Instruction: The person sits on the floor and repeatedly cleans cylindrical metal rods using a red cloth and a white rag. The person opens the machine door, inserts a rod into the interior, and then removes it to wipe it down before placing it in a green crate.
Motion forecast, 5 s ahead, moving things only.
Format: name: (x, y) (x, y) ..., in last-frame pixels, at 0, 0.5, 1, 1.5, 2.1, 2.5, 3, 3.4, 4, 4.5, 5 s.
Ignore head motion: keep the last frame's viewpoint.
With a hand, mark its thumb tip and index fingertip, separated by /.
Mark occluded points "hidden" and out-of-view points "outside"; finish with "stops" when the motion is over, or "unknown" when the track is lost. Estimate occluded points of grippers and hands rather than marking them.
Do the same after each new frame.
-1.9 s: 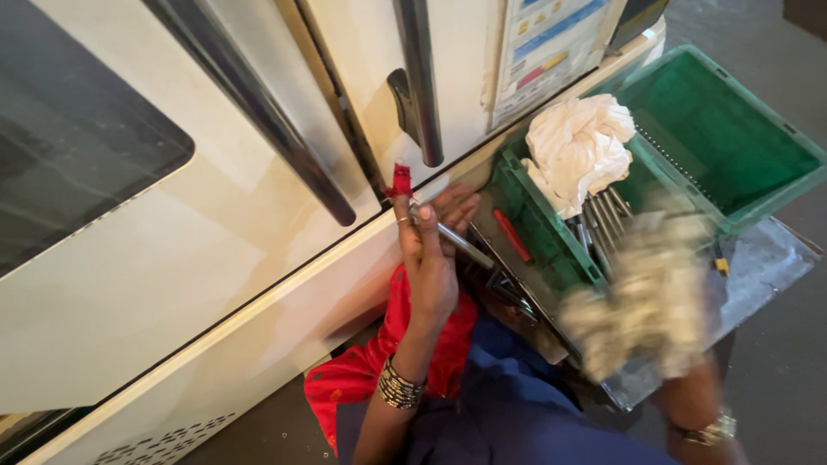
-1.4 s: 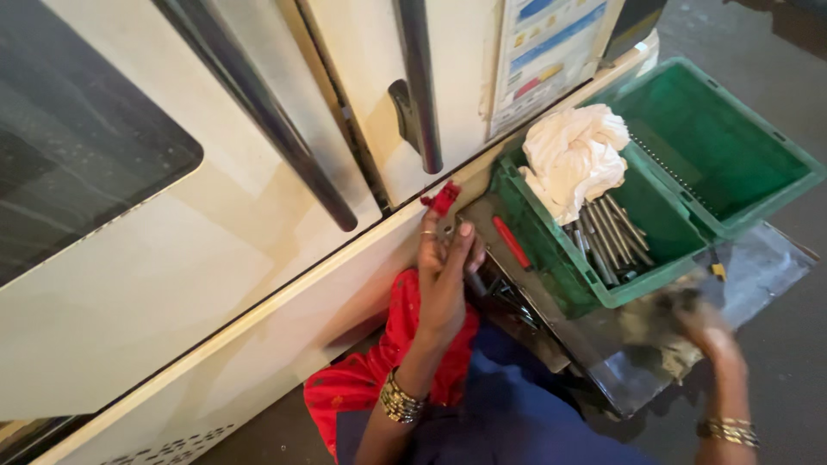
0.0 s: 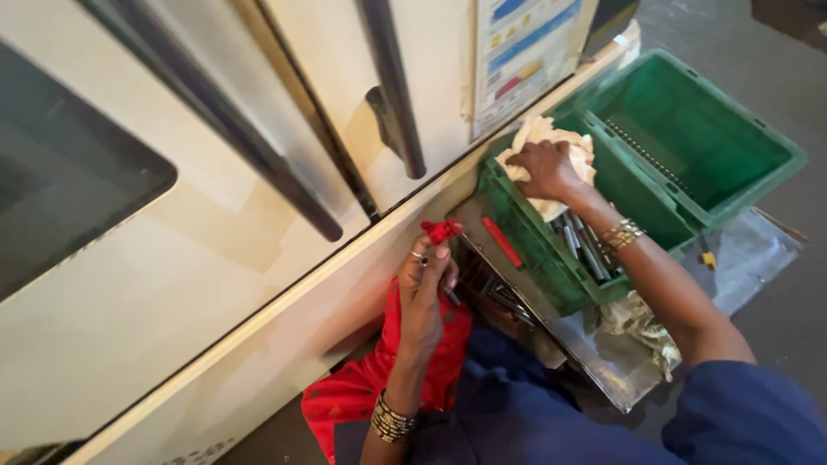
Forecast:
hollow metal rod: (439, 279) (444, 264) (477, 191) (449, 241) (427, 250) stops
sliding machine door with window: (149, 207) (149, 207) (149, 207) (126, 219) (110, 198) (108, 201) (109, 201) (109, 199) (115, 202) (114, 199) (109, 195)
left hand: (444, 252)/(454, 236) (453, 252)/(445, 230) (286, 224)/(221, 210) (291, 122)/(295, 97) (300, 134)/(316, 126) (295, 134)/(312, 134) (291, 131)/(312, 142) (292, 132)/(304, 140) (293, 134)/(301, 135) stops
right hand: (521, 192)/(510, 164) (461, 273)/(449, 253) (486, 189)/(468, 193) (450, 222)/(448, 239) (421, 266)/(434, 270) stops

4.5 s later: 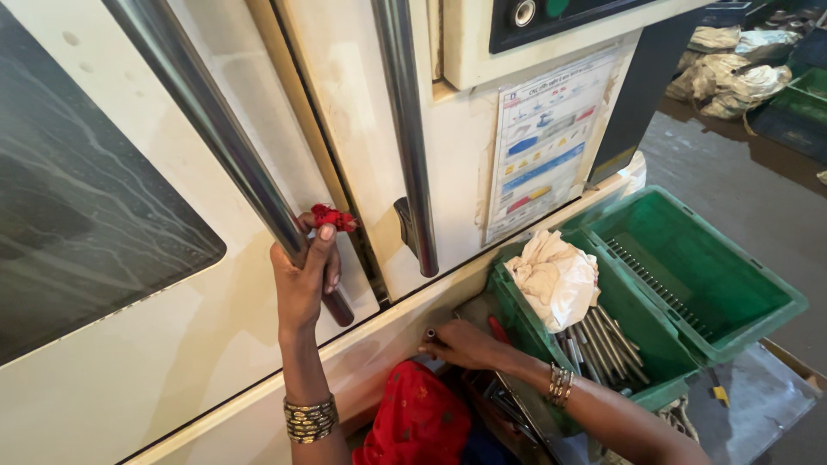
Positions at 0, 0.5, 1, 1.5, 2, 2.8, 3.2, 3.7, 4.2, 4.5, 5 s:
sliding machine door with window: (168, 258) (166, 255) (164, 259) (139, 285) (81, 310) (73, 310) stops

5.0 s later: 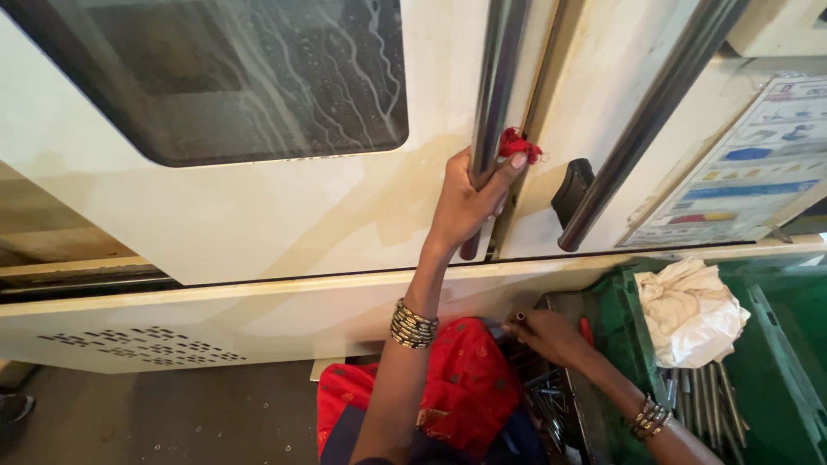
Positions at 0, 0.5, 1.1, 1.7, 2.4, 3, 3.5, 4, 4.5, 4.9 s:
hollow metal rod: (521, 319) (520, 320) (520, 321) (528, 312) (521, 313) (527, 314) (534, 310) (525, 316) (658, 328) (686, 325)
sliding machine door with window: (287, 136) (287, 137) (289, 136) (294, 138) (296, 134) (300, 131) (276, 134) (196, 143) (256, 167) (280, 206)
left hand: (523, 158)/(523, 165) (522, 159)/(512, 175) (525, 159)/(516, 174) (524, 158)/(520, 167) (522, 153)/(516, 169) (524, 160)/(521, 167) (496, 163)/(493, 167) (398, 154)/(395, 159) (310, 154)/(316, 162) (297, 160)/(285, 162)
right hand: (508, 327)/(512, 330) (507, 327)/(511, 330) (508, 328)/(512, 331) (517, 319)/(523, 323) (514, 323)/(523, 323) (517, 323)/(524, 323) (524, 319)/(532, 322) (517, 326)/(526, 329) (627, 322)/(614, 314) (666, 317)/(684, 337)

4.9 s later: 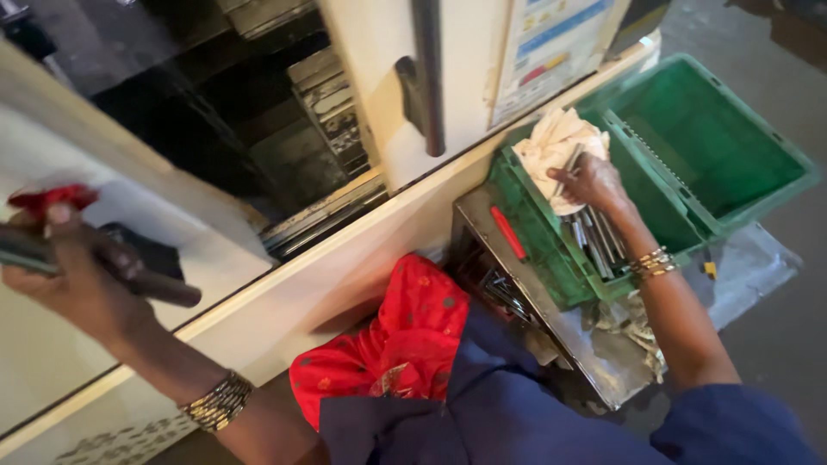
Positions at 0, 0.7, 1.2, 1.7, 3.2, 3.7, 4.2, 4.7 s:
sliding machine door with window: (84, 271) outside outside outside outside outside stops
left hand: (65, 210)/(56, 218) (47, 195)/(62, 195) (29, 218)/(62, 222) (4, 225)/(37, 232) outside/(26, 257) outside/(25, 263) outside/(20, 272) outside/(24, 261)
right hand: (550, 173)/(570, 182) (244, 188)/(235, 174) (75, 2)/outside outside outside outside outside outside

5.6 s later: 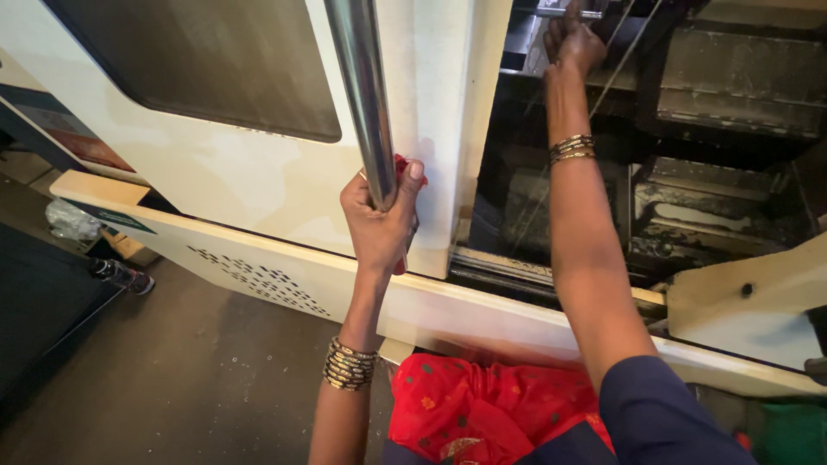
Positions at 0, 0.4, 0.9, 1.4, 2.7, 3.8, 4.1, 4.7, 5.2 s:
sliding machine door with window: (261, 127) (259, 125) (259, 123) (248, 113) (430, 168) (470, 143) stops
left hand: (417, 164)/(415, 183) (414, 164)/(415, 181) (413, 163)/(412, 183) (392, 153)/(388, 160) (664, 212)/(651, 211) (597, 343)/(556, 301) (566, 422)/(557, 382) (498, 390)/(487, 358) (480, 389)/(468, 361)
right hand: (575, 1)/(559, 24) outside/(562, 17) (567, 9)/(557, 27) (514, 104)/(504, 103) outside outside outside outside outside

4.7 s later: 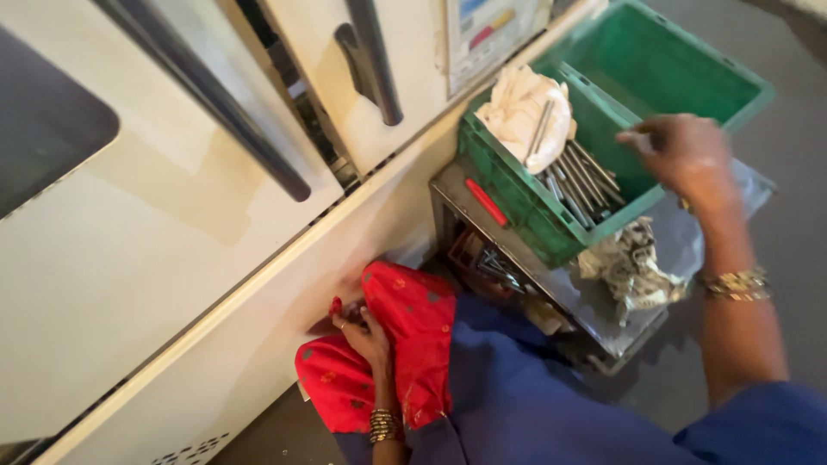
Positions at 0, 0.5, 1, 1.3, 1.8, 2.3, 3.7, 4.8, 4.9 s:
hollow metal rod: (540, 129) (532, 144) (525, 110) (516, 95) (550, 72) (553, 70) (531, 102) (565, 94) (570, 96)
left hand: (364, 310)/(337, 302) (357, 324)/(333, 318) (356, 319)/(329, 319) (357, 319)/(340, 318) (362, 316)/(354, 310) (362, 317)/(354, 310) (365, 319)/(363, 313) stops
right hand: (627, 142)/(639, 136) (519, 143)/(543, 128) (526, 101)/(526, 101) (510, 88)/(519, 80) (549, 66)/(561, 44) (563, 57)/(557, 50) (522, 96)/(538, 63) (561, 78)/(570, 57) (565, 79)/(578, 62)

